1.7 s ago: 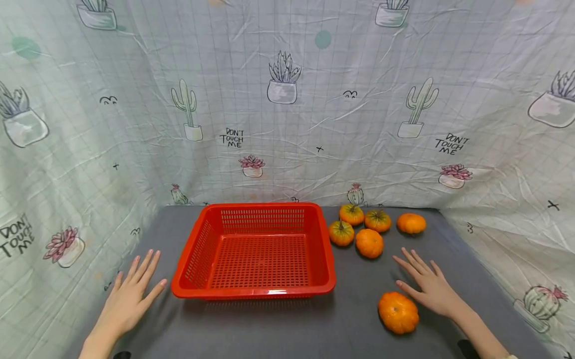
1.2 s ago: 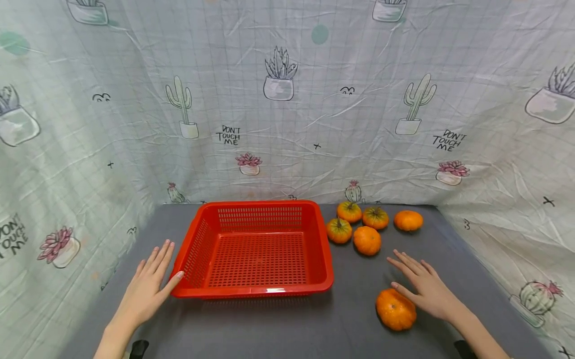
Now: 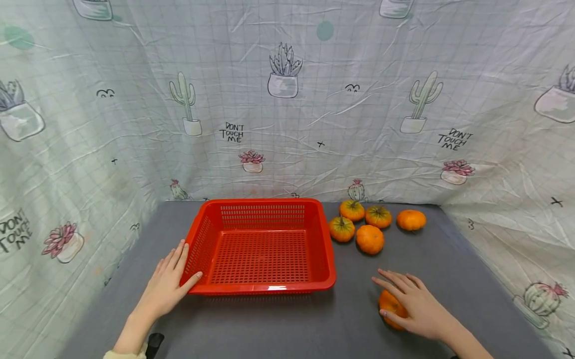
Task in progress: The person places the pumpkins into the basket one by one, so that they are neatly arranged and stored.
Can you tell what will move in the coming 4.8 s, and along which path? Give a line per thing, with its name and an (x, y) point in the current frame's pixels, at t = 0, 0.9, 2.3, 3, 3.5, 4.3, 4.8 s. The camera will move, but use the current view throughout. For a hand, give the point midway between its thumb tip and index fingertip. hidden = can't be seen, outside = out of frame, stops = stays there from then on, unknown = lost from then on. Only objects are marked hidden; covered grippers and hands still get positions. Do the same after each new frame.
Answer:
small orange pumpkin: (394, 309) (395, 305) (401, 295) (385, 282) (372, 265) (356, 249) (346, 237)
right hand: (374, 297) (381, 311) (387, 299) (379, 284) (367, 265) (350, 249) (339, 237)

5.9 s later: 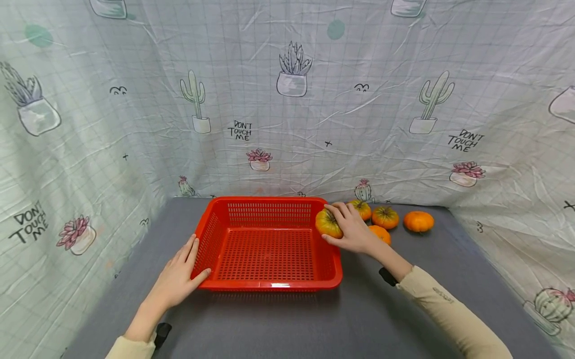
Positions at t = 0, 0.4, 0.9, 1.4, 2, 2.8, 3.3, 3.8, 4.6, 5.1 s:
small orange pumpkin: (329, 223) (321, 221) (313, 217) (308, 217) (303, 220) (300, 227) (302, 231) stops
right hand: (321, 221) (314, 218) (307, 215) (301, 217) (297, 221) (295, 227) (298, 231) (298, 232) (300, 230) (312, 229)

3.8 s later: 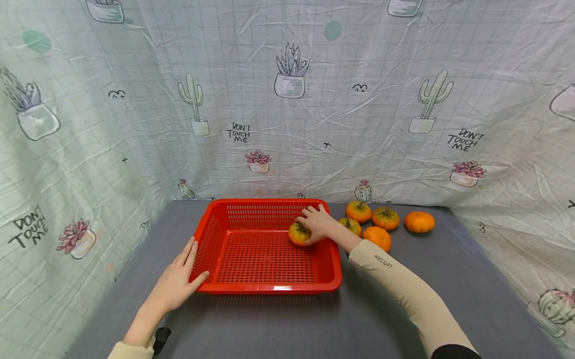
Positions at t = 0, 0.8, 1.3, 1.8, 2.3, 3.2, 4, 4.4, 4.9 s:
small orange pumpkin: (376, 239) (376, 239) (376, 239) (376, 239) (375, 240) (374, 240) (378, 244) (390, 247) (394, 248)
right hand: (298, 234) (300, 231) (311, 230) (330, 238) (354, 239) (364, 242) (373, 246) (384, 247) (389, 249)

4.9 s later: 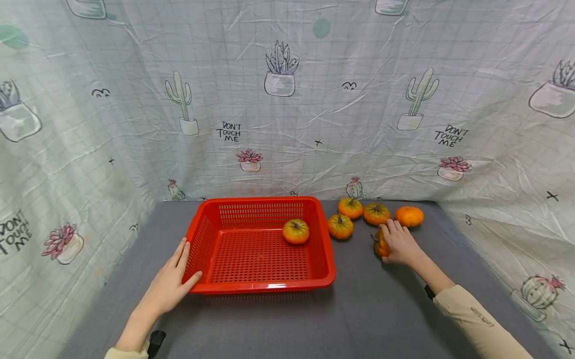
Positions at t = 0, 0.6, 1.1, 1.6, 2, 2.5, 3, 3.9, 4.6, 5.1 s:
small orange pumpkin: (385, 243) (376, 245) (370, 246) (361, 247) (354, 245) (349, 243) (345, 238) (326, 236) (310, 241) (304, 247)
right hand: (380, 244) (374, 246) (364, 250) (355, 249) (347, 245) (342, 244) (338, 239) (317, 236) (302, 241) (295, 250)

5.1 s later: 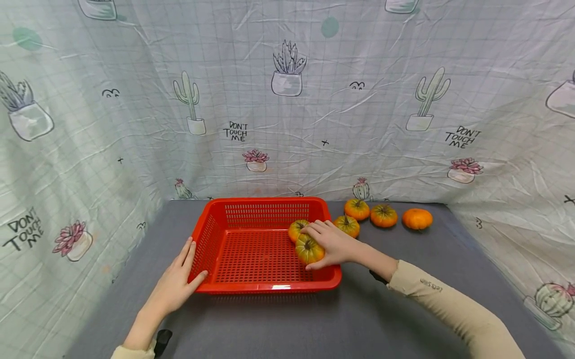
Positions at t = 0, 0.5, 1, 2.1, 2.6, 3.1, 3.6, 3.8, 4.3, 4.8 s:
small orange pumpkin: (310, 248) (303, 253) (302, 255) (306, 258) stops
right hand: (301, 251) (294, 256) (295, 258) (302, 254) (305, 253) (314, 250) (332, 244) (339, 241) (351, 232) (350, 229)

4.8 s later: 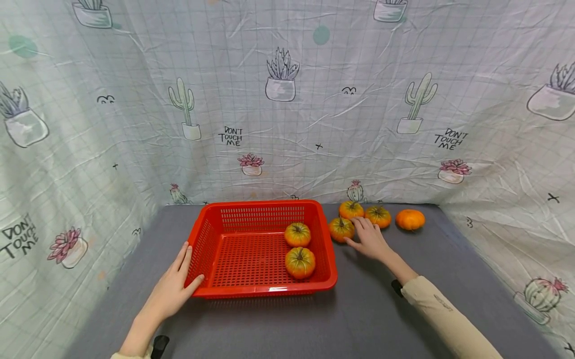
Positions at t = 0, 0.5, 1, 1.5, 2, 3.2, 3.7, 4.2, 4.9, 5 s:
small orange pumpkin: (341, 230) (341, 230) (341, 230) (340, 231) (339, 231) (343, 230) (342, 230) (338, 226) (303, 223) (299, 223)
right hand: (345, 230) (343, 226) (339, 226) (338, 228) (337, 229) (340, 229) (339, 228) (335, 225) (300, 220) (295, 220)

